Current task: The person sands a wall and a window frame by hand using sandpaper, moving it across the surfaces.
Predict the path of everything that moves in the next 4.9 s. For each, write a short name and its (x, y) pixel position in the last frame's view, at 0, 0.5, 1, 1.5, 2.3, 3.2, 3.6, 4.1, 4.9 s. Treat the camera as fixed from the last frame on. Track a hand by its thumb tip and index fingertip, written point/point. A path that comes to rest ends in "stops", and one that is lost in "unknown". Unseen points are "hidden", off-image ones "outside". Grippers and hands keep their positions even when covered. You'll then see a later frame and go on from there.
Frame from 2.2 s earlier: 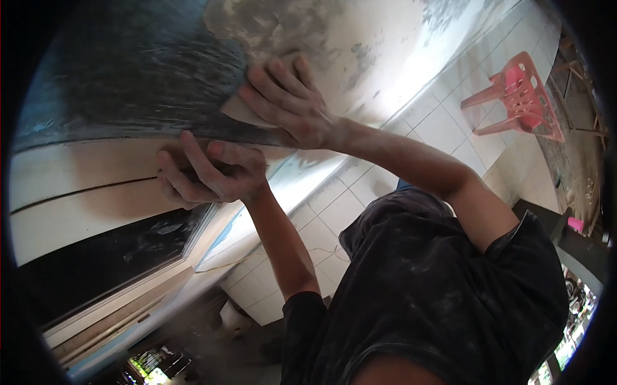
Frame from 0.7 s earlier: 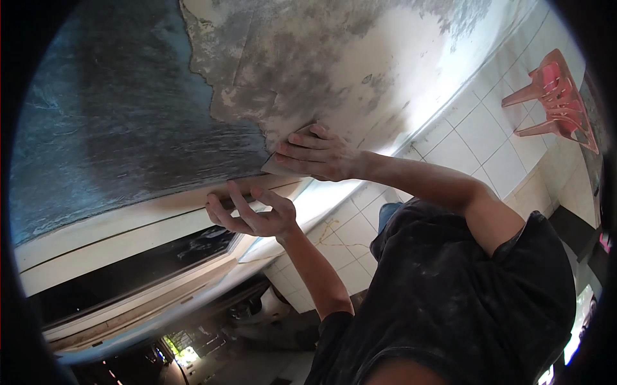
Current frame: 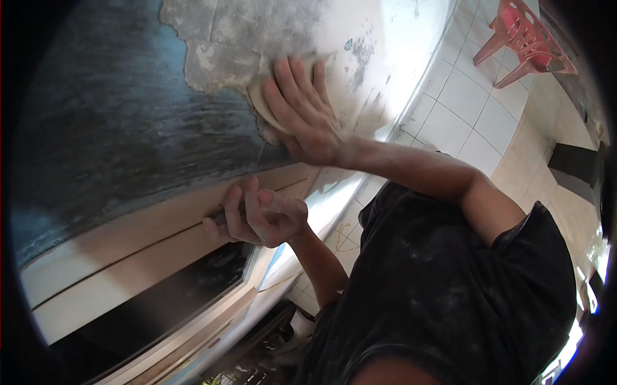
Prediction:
folded beige sandpaper: (284, 96) (306, 118) (284, 93) (291, 113) (308, 120) (282, 92) (297, 79) (309, 95) (300, 118)
left hand: (261, 197)/(253, 181) (268, 183)/(261, 170) (274, 183)/(266, 172) (274, 180)/(269, 170) (275, 178)/(271, 168) (279, 179)/(271, 165) (280, 183)/(270, 170) (281, 185)/(284, 176) (289, 199)/(293, 189)
right hand: (272, 126)/(263, 86) (293, 135)/(284, 106) (275, 129)/(267, 89) (274, 146)/(268, 104) (287, 146)/(278, 118) (276, 132)/(267, 97) (282, 120)/(278, 81) (293, 123)/(298, 83) (282, 141)/(291, 101)

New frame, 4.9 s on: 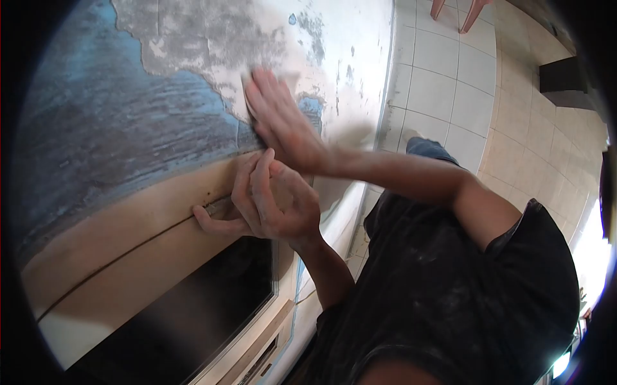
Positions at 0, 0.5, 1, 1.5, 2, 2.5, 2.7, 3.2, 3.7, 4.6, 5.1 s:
folded beige sandpaper: (262, 94) (264, 95) (240, 72) (255, 91) (261, 86) (240, 70) (275, 94) (266, 82) (246, 69) (259, 83) (261, 83)
left hand: (270, 167)/(273, 158) (257, 183)/(262, 156) (254, 174)/(261, 149) (253, 175)/(259, 151) (253, 178)/(258, 153) (253, 175)/(261, 152) stops
right hand: (254, 124)/(247, 80) (249, 126)/(233, 89) (237, 115)/(217, 73) (246, 127)/(228, 87) (250, 126)/(228, 85) (241, 114)/(223, 74) (264, 124)/(248, 92) (258, 115)/(241, 78) (248, 115)/(228, 73) (254, 123)/(234, 82) (255, 133)/(230, 89)

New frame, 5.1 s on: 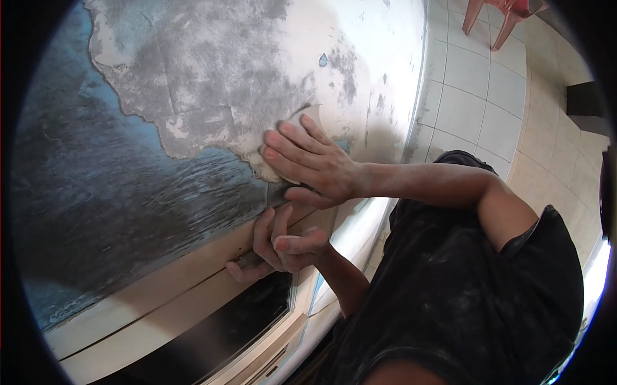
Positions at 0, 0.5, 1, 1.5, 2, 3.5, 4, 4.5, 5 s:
folded beige sandpaper: (290, 144) (267, 130) (270, 130) (304, 127) (280, 121) (284, 133) (289, 149) (265, 132) (302, 138)
left hand: (280, 247)/(291, 212) (283, 250)/(292, 215) (284, 254)/(289, 217) (285, 253)/(289, 216) (284, 251)/(291, 212) (281, 251)/(289, 212) (282, 254)/(289, 216) (285, 257)/(280, 217) (284, 259)/(284, 218)
right hand: (284, 195)/(259, 150) (267, 193)/(239, 141) (271, 190)/(243, 141) (302, 180)/(267, 151) (304, 169)/(261, 155) (288, 196)/(263, 146) (283, 211)/(261, 161) (265, 188)/(238, 166) (305, 173)/(282, 168)

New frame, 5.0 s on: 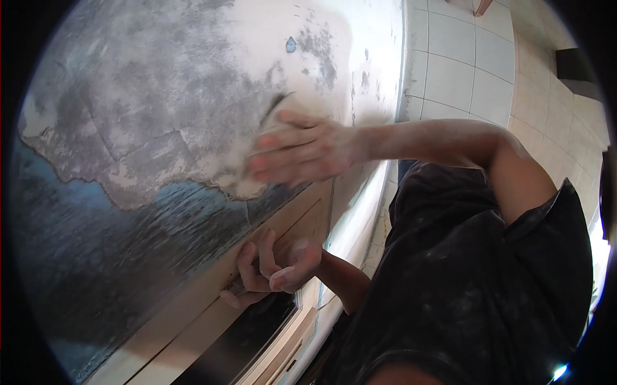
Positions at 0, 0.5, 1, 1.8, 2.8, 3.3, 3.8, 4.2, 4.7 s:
folded beige sandpaper: (278, 140) (298, 112) (272, 125) (240, 121) (291, 116) (287, 124) (263, 126) (253, 125) (249, 117)
right hand: (288, 178)/(258, 181) (306, 158)/(276, 150) (285, 177)/(250, 165) (259, 179)/(219, 157) (291, 167)/(263, 151) (286, 168)/(261, 153) (274, 174)/(244, 161) (266, 174)/(235, 160) (254, 169)/(224, 150)

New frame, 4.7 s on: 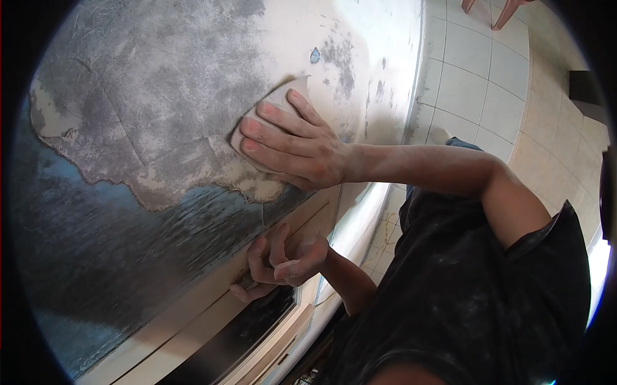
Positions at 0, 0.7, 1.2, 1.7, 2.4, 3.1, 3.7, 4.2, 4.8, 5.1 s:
folded beige sandpaper: (271, 123) (298, 131) (293, 129) (308, 146) (309, 149) (277, 150) (279, 158) (271, 153) (249, 145) (269, 151)
right hand: (271, 172)/(246, 154) (300, 176)/(278, 152) (295, 178)/(274, 149) (302, 183)/(282, 163) (307, 200)/(280, 168) (285, 209)/(251, 172) (291, 226)/(258, 190) (280, 211)/(244, 180) (260, 216)/(216, 177) (272, 219)/(231, 181)

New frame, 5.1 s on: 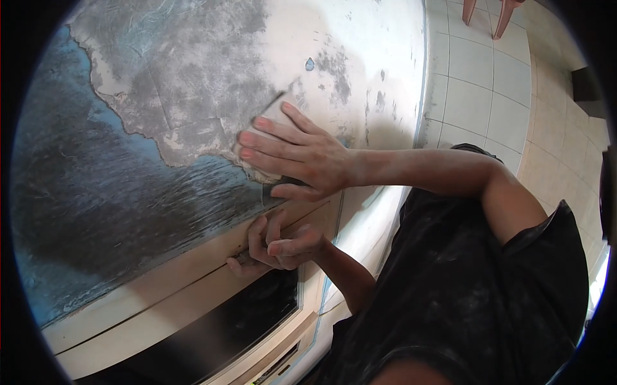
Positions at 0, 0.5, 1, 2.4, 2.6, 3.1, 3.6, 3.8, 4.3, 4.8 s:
folded beige sandpaper: (268, 135) (258, 130) (260, 116) (294, 117) (307, 137) (296, 131) (289, 125) (284, 130) (270, 142) (292, 154)
left hand: (273, 252)/(278, 215) (273, 251)/(279, 214) (272, 256)/(279, 227) (423, 202)/(423, 202) (422, 202)/(421, 201) (420, 200)/(420, 198) (389, 184)/(383, 174) (355, 194)/(349, 189) (252, 306)/(246, 276) (246, 259)/(253, 235)
right hand: (268, 195)/(235, 155) (264, 198)/(233, 151) (267, 180)/(238, 138) (288, 167)/(270, 120) (300, 181)/(281, 142) (292, 179)/(272, 138) (286, 178)/(269, 131) unknown

